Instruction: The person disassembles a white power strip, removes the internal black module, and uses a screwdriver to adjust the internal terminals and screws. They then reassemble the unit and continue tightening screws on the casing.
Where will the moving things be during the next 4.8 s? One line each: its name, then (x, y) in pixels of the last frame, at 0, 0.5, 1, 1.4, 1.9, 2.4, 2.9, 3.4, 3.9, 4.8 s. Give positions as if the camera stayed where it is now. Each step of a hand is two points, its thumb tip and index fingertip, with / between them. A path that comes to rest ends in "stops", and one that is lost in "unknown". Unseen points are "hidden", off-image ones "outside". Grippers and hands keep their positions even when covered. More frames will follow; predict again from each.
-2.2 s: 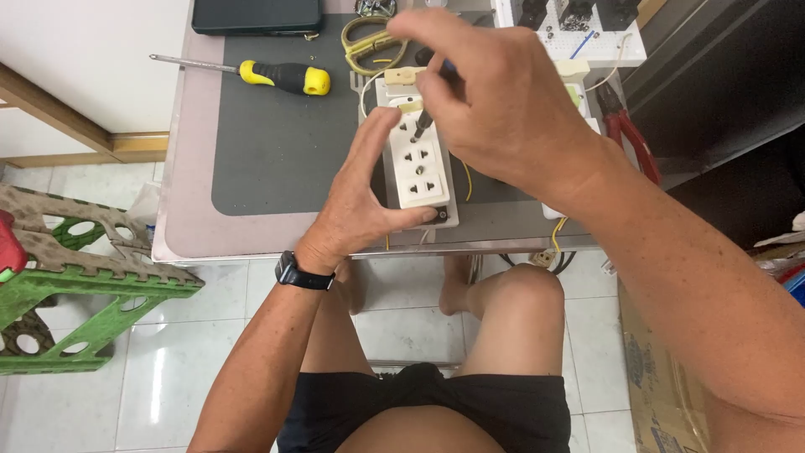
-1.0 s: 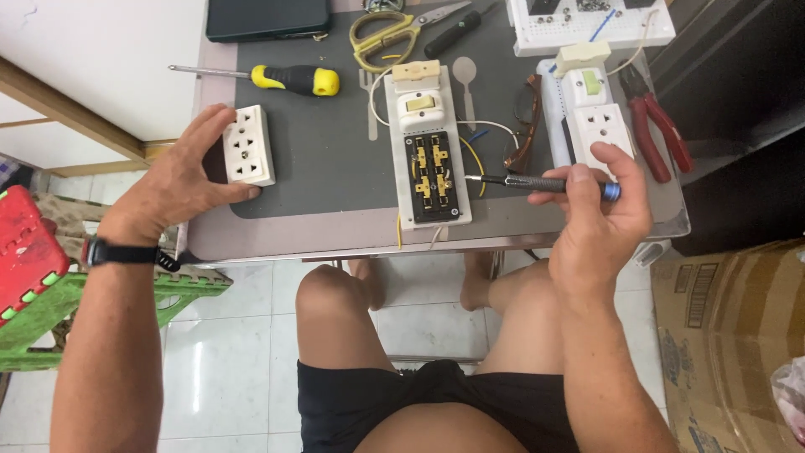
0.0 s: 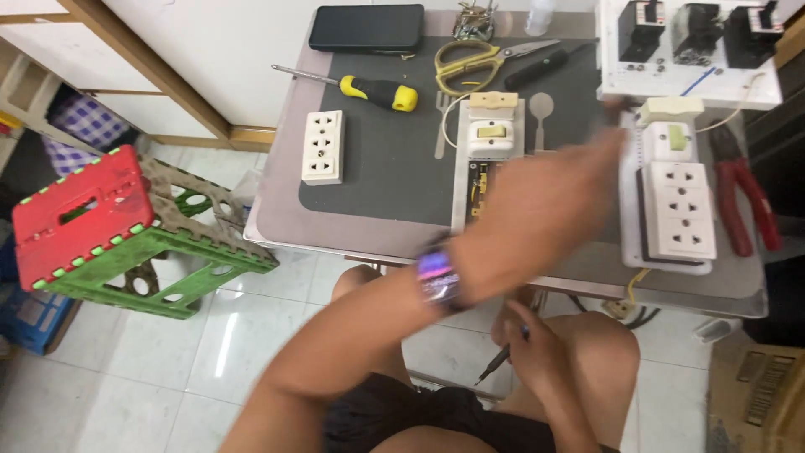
slim dark screwdriver with blue cap: (502, 356) (576, 359) (533, 175) (500, 152) (494, 156) (482, 134) (470, 111) (474, 116) (483, 119) hidden
brown-framed eyeglasses: (616, 108) (351, 144) (341, 162) stops
left hand: (594, 171)/(618, 142) (340, 174)/(345, 150) (474, 260)/(457, 163) (473, 257)/(451, 161) (472, 255)/(449, 165) (475, 259)/(462, 189) stops
right hand: (513, 325)/(509, 305) (599, 334)/(601, 305) (559, 137)/(552, 112) (512, 116)/(502, 101) (500, 118)/(493, 105) (481, 113)/(461, 104) (437, 119)/(407, 120) (485, 121)/(438, 75) (477, 105)/(445, 97) (476, 113)/(454, 100)

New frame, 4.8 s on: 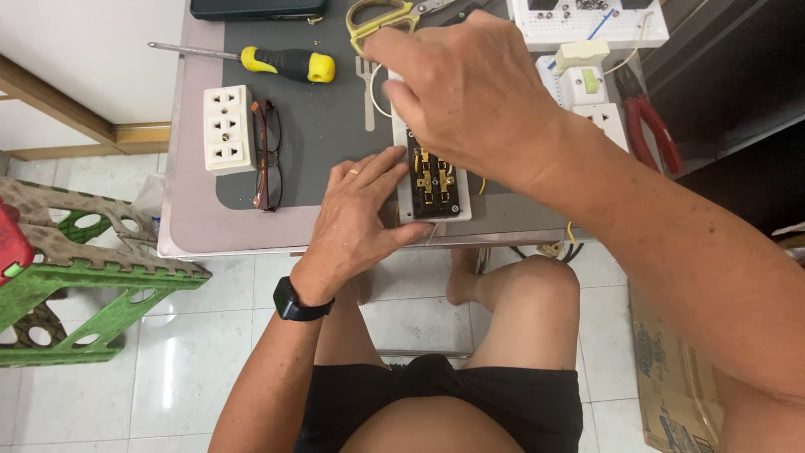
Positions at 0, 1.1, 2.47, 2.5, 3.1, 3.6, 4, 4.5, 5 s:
slim dark screwdriver with blue cap: hidden (424, 101) (443, 93) (443, 92) (531, 99) (462, 269) (462, 269) (466, 258) (471, 255)
white switch board with black socket module: (431, 141) (431, 141) (431, 141) (431, 141) (416, 136) stops
short yellow wire: (418, 160) (419, 162) hidden hidden (390, 143) (391, 138) (386, 150) (382, 155) (384, 157)
left hand: (430, 228)/(407, 164) (416, 167)/(421, 166) (415, 152)/(399, 170) (416, 151)/(399, 169) (384, 134)/(391, 149) (388, 136)/(401, 132) (387, 140)/(390, 139) (374, 142)/(391, 138) (375, 147)/(387, 153)
right hand: (412, 74)/(387, 60) (436, 99)/(385, 61) (442, 88)/(402, 53) (445, 93)/(394, 50) (552, 66)/(557, 18) (462, 232)/(431, 198) (462, 234)/(427, 207) (469, 220)/(447, 196) (477, 216)/(461, 189)

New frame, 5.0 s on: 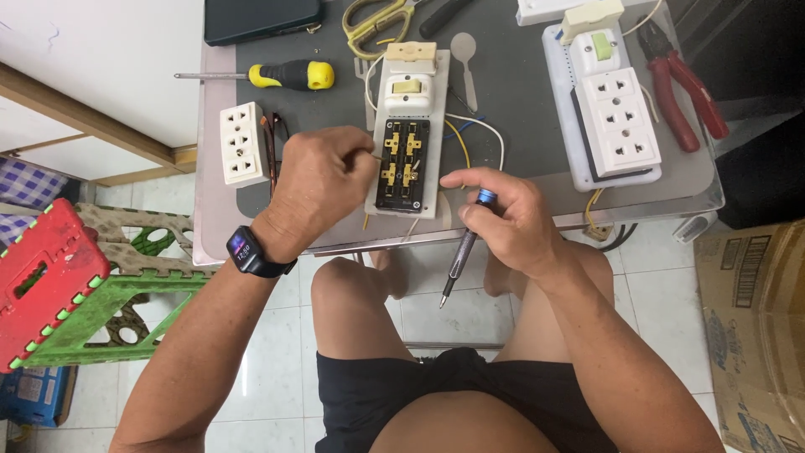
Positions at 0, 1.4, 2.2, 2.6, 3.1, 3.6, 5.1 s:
slim dark screwdriver with blue cap: (464, 250) (464, 246) (479, 176) (387, 162) (391, 164) (391, 161) (614, 325)
brown-framed eyeglasses: (273, 146) (273, 146) (273, 146) (273, 146) (273, 146) (273, 146) (202, 179)
left hand: (360, 150)/(374, 155) (355, 143)/(369, 129) (364, 153)/(364, 138) (354, 160)/(360, 143) (357, 161)/(358, 114) (348, 136)/(355, 105) (199, 201)/(197, 234)
right hand: (468, 210)/(450, 184) (469, 212)/(456, 186) (465, 180)/(442, 166) (381, 150)/(391, 166) (381, 151)/(382, 161) (382, 150)/(381, 158) (656, 313)/(689, 300)

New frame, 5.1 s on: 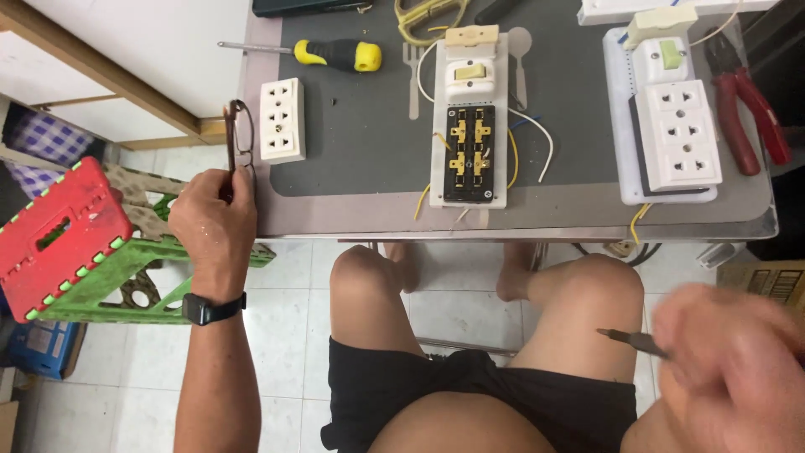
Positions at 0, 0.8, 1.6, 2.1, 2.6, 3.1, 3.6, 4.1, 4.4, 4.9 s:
slim dark screwdriver with blue cap: (648, 344) (611, 336) (630, 271) (528, 152) (512, 141) (491, 83) (500, 93) (503, 94) (502, 95) (500, 104)
brown-framed eyeglasses: (240, 148) outside (325, 24) stops
left hand: (235, 171)/(229, 204) outside (403, 131)/(399, 89) (473, 208)/(452, 129) (470, 207)/(453, 137) (479, 204)/(456, 138) stops
right hand: (694, 336)/(735, 326) (599, 280)/(577, 244) (710, 226)/(719, 186) (587, 59)/(562, 23) (554, 46)/(525, 15) (458, 70)/(479, 43) (466, 95)/(489, 79) (500, 92)/(457, 65) (497, 91)/(443, 49) (471, 96)/(453, 41)

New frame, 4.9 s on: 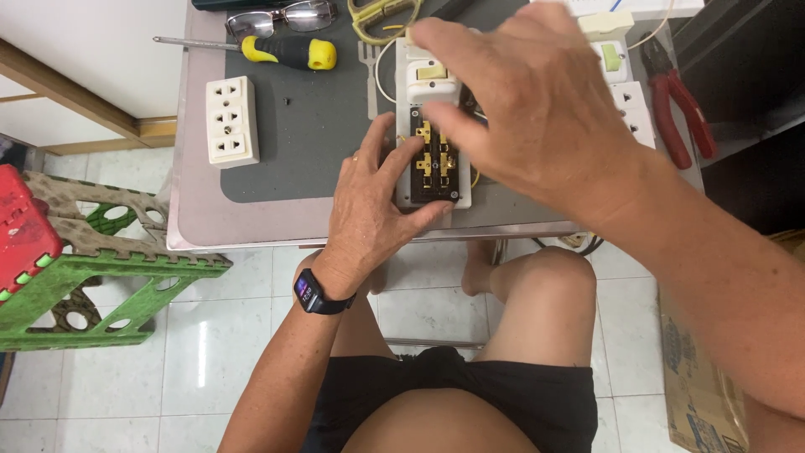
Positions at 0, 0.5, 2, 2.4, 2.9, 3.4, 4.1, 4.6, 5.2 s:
slim dark screwdriver with blue cap: (469, 103) (474, 109) (479, 117) (487, 119) (485, 114) (485, 117) (540, 117) (536, 126) (535, 130)
left hand: (452, 202)/(421, 142) (457, 215)/(411, 124) (449, 162)/(443, 170) (456, 157)/(436, 176) (452, 157)/(438, 173) (453, 155)/(442, 163) (446, 148)/(437, 171) (451, 148)/(434, 172) (448, 157)/(446, 173)
right hand: (440, 95)/(422, 40) (475, 103)/(430, 62) (482, 112)/(433, 56) (472, 103)/(443, 45) (459, 107)/(443, 57) (490, 125)/(437, 53) (563, 91)/(564, 32) (550, 139)/(562, 103) (557, 144)/(570, 109)

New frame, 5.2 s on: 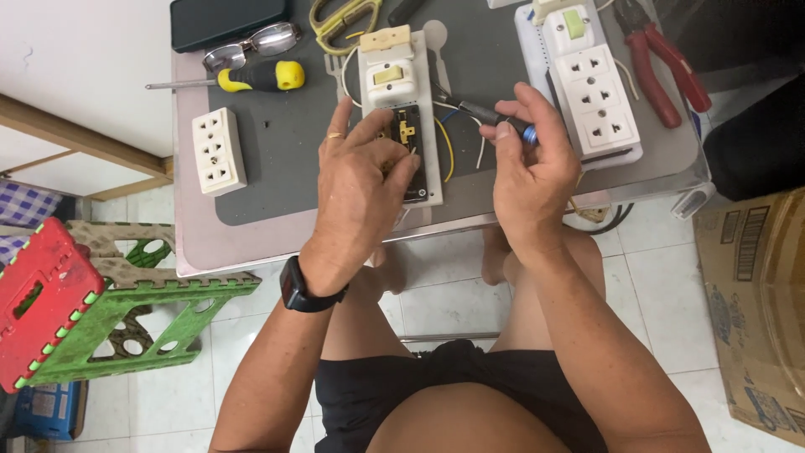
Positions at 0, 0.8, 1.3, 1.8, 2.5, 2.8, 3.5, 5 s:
slim dark screwdriver with blue cap: (487, 117) (497, 120) (499, 121) (497, 120) (497, 120) (501, 119) (510, 146) (433, 141)
white switch board with black socket module: (398, 117) (398, 117) (398, 117) (398, 117) (398, 117) (398, 117) (404, 113) (379, 118)
left hand: (407, 156)/(407, 173) (399, 157)/(392, 171) (407, 148)/(394, 150) (416, 147)/(406, 155) (255, 117)/(251, 129) (152, 81)/(174, 105) (439, 198)/(387, 158) (435, 196)/(388, 163)
right hand: (512, 127)/(517, 90) (521, 126)/(537, 86) (522, 126)/(540, 87) (522, 125)/(538, 86) (524, 124)/(541, 82) (528, 121)/(547, 82) (541, 107)/(561, 69) (418, 128)/(398, 114)

